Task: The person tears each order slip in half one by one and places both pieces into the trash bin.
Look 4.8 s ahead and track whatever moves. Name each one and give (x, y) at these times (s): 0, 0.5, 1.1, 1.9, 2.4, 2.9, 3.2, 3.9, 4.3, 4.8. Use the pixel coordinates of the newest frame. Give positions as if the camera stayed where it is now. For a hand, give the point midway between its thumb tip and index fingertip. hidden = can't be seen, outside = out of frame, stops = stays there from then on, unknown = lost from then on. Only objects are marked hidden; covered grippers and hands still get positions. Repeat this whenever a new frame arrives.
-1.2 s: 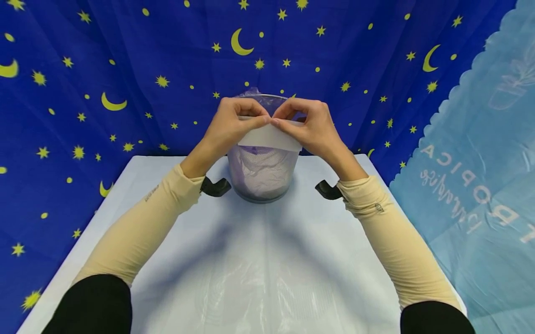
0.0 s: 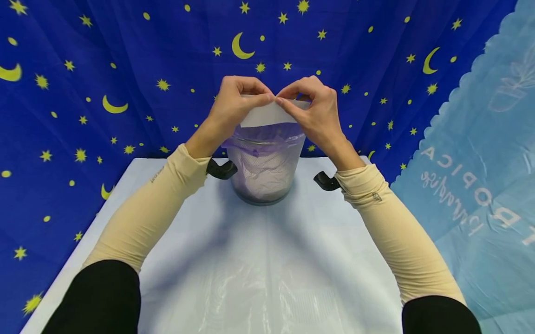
white paper order slip: (272, 112) (274, 112) (276, 108) (275, 109) (270, 107) (258, 113) (254, 111) (245, 111) hidden hidden
left hand: (272, 97) (274, 95) (275, 91) (274, 92) (268, 94) (267, 99) (262, 97) (254, 96) (246, 94) (225, 95)
right hand: (276, 97) (278, 96) (281, 92) (279, 94) (275, 95) (287, 81) (295, 82) (299, 88) (311, 89) (326, 102)

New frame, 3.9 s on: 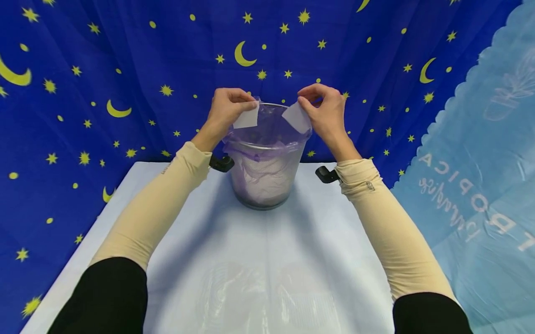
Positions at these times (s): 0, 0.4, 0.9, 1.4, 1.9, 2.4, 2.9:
left hand: (255, 102) (247, 100) (227, 101) (213, 105) (201, 114) (199, 128) (201, 143)
right hand: (299, 94) (310, 96) (325, 108) (331, 118) (333, 130) (330, 140) (326, 153)

